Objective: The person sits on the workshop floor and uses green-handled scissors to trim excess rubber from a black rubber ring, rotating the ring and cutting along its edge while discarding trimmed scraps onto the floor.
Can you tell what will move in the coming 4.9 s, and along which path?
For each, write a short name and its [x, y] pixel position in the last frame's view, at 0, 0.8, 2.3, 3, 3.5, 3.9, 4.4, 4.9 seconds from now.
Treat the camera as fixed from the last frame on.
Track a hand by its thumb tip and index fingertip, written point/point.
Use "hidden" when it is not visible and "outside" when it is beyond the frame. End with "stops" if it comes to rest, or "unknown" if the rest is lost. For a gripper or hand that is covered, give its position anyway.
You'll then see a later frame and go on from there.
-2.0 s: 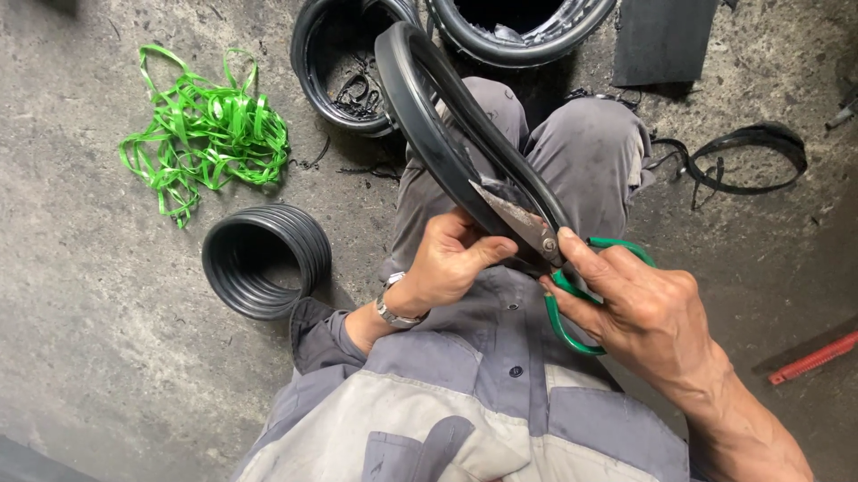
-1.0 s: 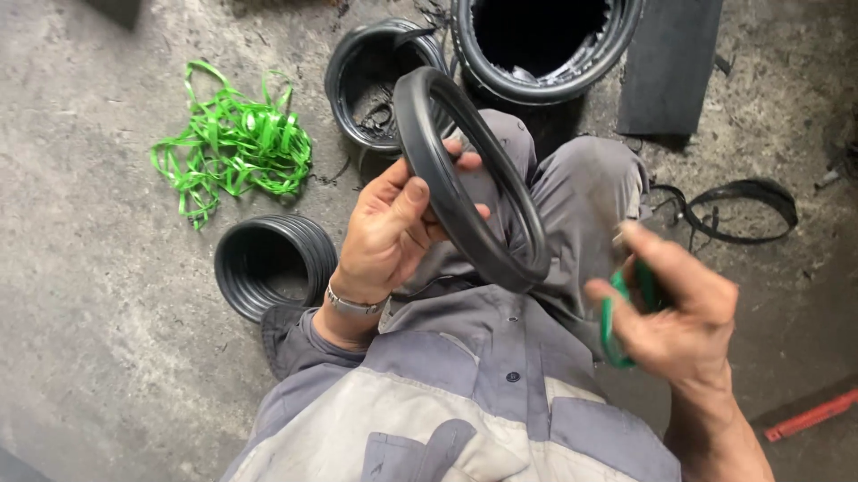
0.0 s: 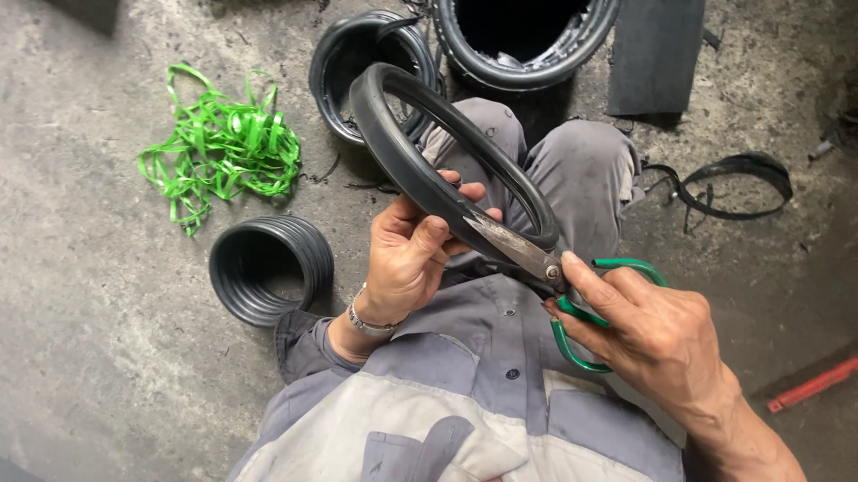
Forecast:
green-handled scissors: [552, 273] [556, 265] [569, 215] [537, 197] [578, 205] [568, 182] stops
smooth black rubber ring: [456, 174] [469, 166] [437, 224] [446, 222] [449, 220] [301, 242] [181, 297] [256, 281]
left hand: [435, 221]/[449, 176] [476, 236]/[493, 194] [385, 303]/[398, 267] [392, 241]/[382, 228] [384, 273]/[409, 247] [270, 275]/[245, 259] [242, 281]/[222, 285] [306, 267]/[286, 266]
right hand: [558, 317]/[565, 257] [559, 313]/[570, 252] [547, 229]/[569, 191] [518, 227]/[538, 180] [539, 226]/[576, 175] [539, 206]/[577, 170] [557, 204]/[580, 168] [552, 205]/[576, 169]

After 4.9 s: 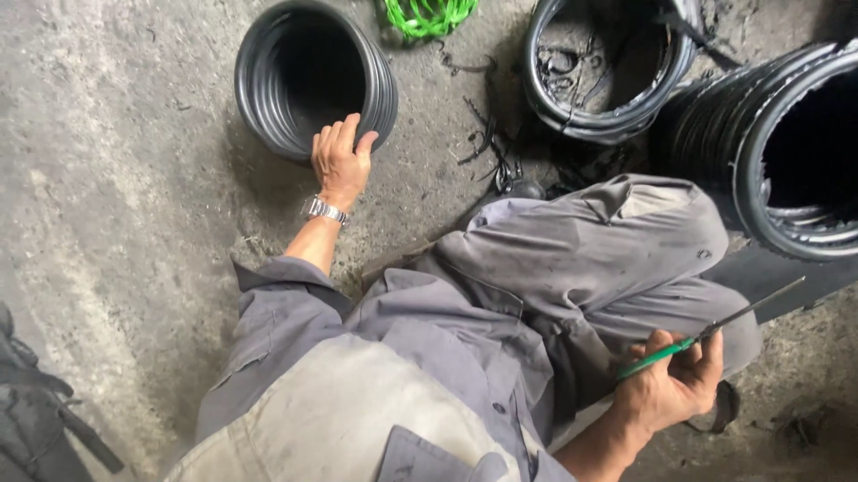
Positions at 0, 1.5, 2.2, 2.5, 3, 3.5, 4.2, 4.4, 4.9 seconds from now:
green-handled scissors: [702, 335] [725, 345] [849, 347] outside [857, 417] [718, 372] [780, 374] outside [834, 432]
black rubber ring with ragged excess rubber: [610, 56] [648, 27] [694, 279] [698, 292] [698, 290] [697, 265] [720, 266] [730, 292] [813, 326]
left hand: [373, 136]/[358, 117] [632, 28]/[614, 0] [628, 362]/[674, 372] [622, 466]/[662, 475] [704, 357]/[734, 304] [739, 300]/[776, 261] [732, 245]/[791, 222] [730, 266]/[798, 261] [808, 320]/outside
right hand: [661, 333]/[711, 332] [679, 350]/[728, 340] [782, 377]/[827, 312] [781, 436]/outside [737, 432]/[842, 375] [651, 367]/[760, 340] [717, 370]/[833, 370] outside [775, 420]/outside

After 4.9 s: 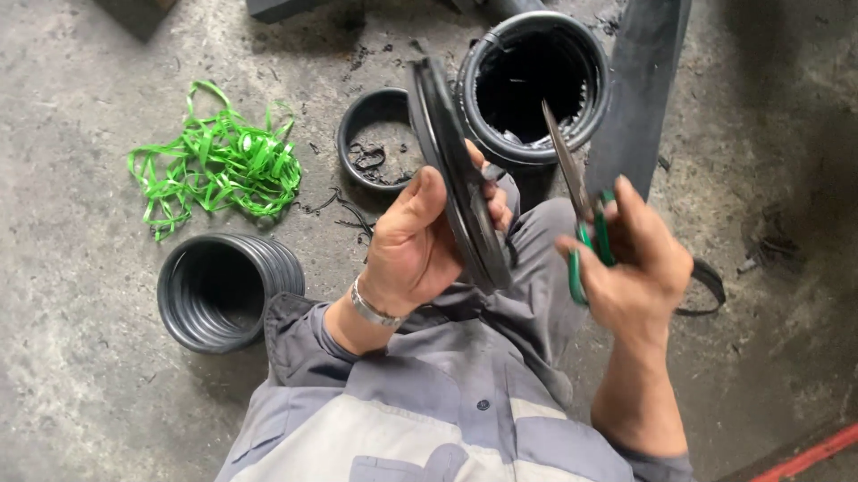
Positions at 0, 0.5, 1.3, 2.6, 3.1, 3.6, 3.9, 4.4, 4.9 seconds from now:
green-handled scissors: [586, 221] [573, 295] [578, 301] [594, 301] stops
black rubber ring with ragged excess rubber: [459, 171] [479, 189] [478, 183] [482, 189] [482, 190] [489, 201] [489, 196] [489, 199] [489, 205]
left hand: [418, 169]/[474, 165] [483, 204]/[506, 175] [512, 249]/[527, 205] [551, 291]/[559, 252] [545, 295]/[561, 249] [512, 210]/[533, 188] [515, 213]/[535, 187] [523, 226]/[541, 200] [530, 247]/[538, 229]
right hand: [566, 243]/[619, 188] [563, 332]/[593, 280] [562, 337]/[596, 286] [580, 338]/[608, 289] [578, 340]/[605, 291] [583, 335]/[616, 291] stops

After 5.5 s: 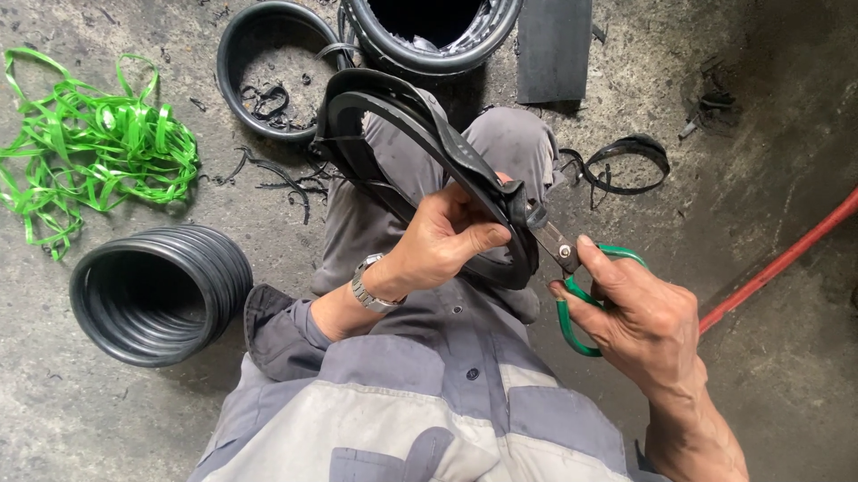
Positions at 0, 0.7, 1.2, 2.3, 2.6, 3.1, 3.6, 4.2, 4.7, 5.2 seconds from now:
green-handled scissors: [564, 252] [568, 254] [565, 252] [571, 254] [573, 252] [571, 249] [551, 244] stops
black rubber ring with ragged excess rubber: [425, 177] [433, 169] [427, 163] [436, 180] [439, 181] [441, 179] [382, 141] [388, 146] [400, 149] [407, 151]
left hand: [501, 232]/[507, 182] [445, 169]/[476, 137] [453, 193]/[480, 151] [516, 244]/[529, 205] [523, 255]/[537, 215] [510, 239]/[525, 211] [398, 154]/[421, 113] [412, 161]/[429, 129] [436, 177]/[449, 142] [456, 194]/[463, 172]
right hand: [557, 293]/[581, 238] [565, 295]/[588, 231] [562, 295]/[584, 237] [566, 298]/[589, 240] [569, 298]/[591, 239] [570, 295]/[591, 237] [550, 285]/[576, 226] [542, 283]/[568, 223] [547, 283]/[568, 222] [550, 284]/[571, 224]

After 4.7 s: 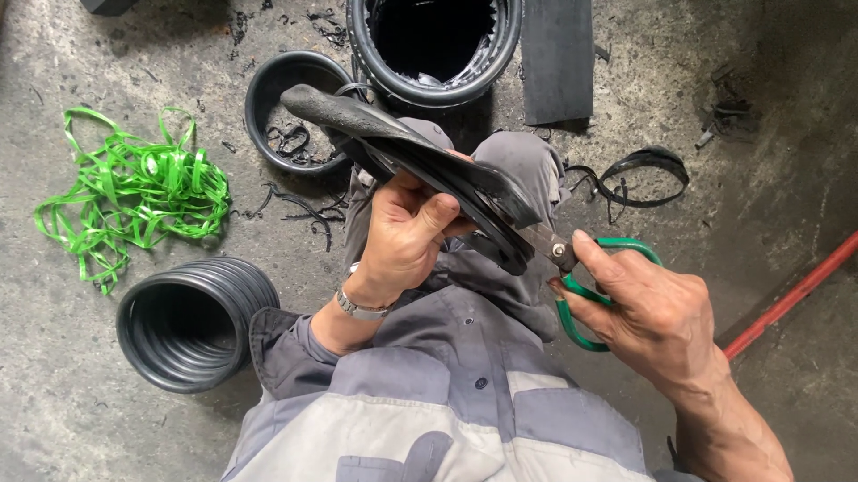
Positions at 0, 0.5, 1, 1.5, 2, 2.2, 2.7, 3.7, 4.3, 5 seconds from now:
green-handled scissors: [559, 249] [562, 250] [568, 250] [566, 249] [569, 261] [556, 243] [552, 240] [562, 255] [558, 249] [556, 222]
black rubber ring with ragged excess rubber: [413, 174] [421, 176] [434, 180] [451, 196] [415, 176] [398, 166] [405, 164] [411, 168] [415, 166] [441, 185]
left hand: [447, 197]/[458, 165] [467, 213]/[474, 192] [496, 237]/[500, 213] [519, 263]/[532, 246] [414, 175]/[430, 140] [397, 159]/[407, 128] [424, 168]/[431, 136] [468, 197]/[465, 161] [484, 207]/[479, 169] [522, 268]/[527, 220]
right hand: [561, 295]/[576, 234] [564, 296]/[580, 235] [569, 296]/[584, 235] [569, 294]/[582, 236] [564, 301]/[561, 289] [556, 281]/[570, 224] [543, 278]/[566, 224] [562, 288]/[570, 228] [547, 282]/[562, 221] [560, 265]/[569, 217]

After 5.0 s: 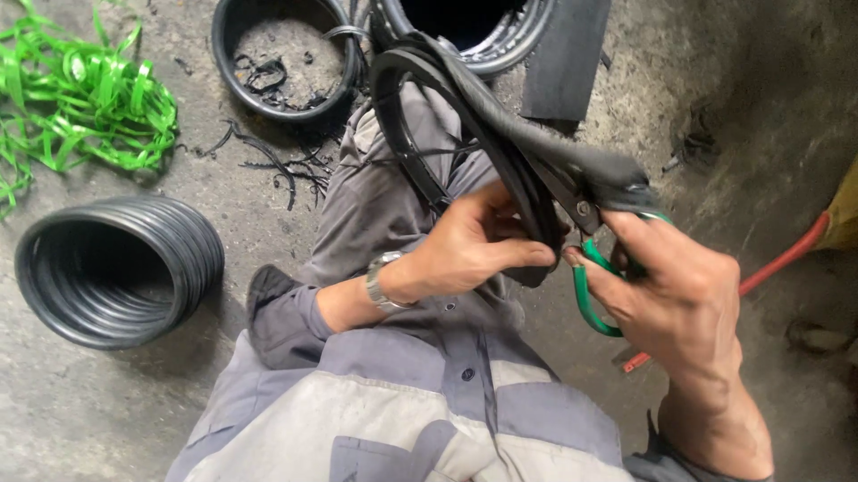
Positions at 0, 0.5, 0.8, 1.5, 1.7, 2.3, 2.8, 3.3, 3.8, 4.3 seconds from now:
green-handled scissors: [585, 214] [588, 218] [594, 222] [568, 240] [562, 238] [560, 238] [558, 243] [560, 241] [565, 242] [568, 241]
black rubber ring with ragged excess rubber: [466, 161] [471, 186] [467, 171] [428, 151] [433, 152] [431, 154] [431, 157] [432, 155] [438, 160] [442, 166]
left hand: [542, 257]/[550, 209] [486, 212]/[515, 189] [485, 171]/[508, 140] [416, 135]/[437, 95] [413, 140]/[436, 94] [444, 166]/[457, 119] [454, 182]/[469, 132] [477, 197]/[488, 152] [494, 211]/[502, 164] [504, 225]/[512, 185]
right hand: [580, 258]/[601, 211] [592, 261]/[580, 206] [590, 275]/[591, 209] [563, 277]/[595, 226] [559, 277]/[588, 224] [560, 283]/[583, 225] [558, 284]/[580, 229] [562, 286]/[582, 229] [566, 292]/[585, 230] [568, 289]/[586, 227]

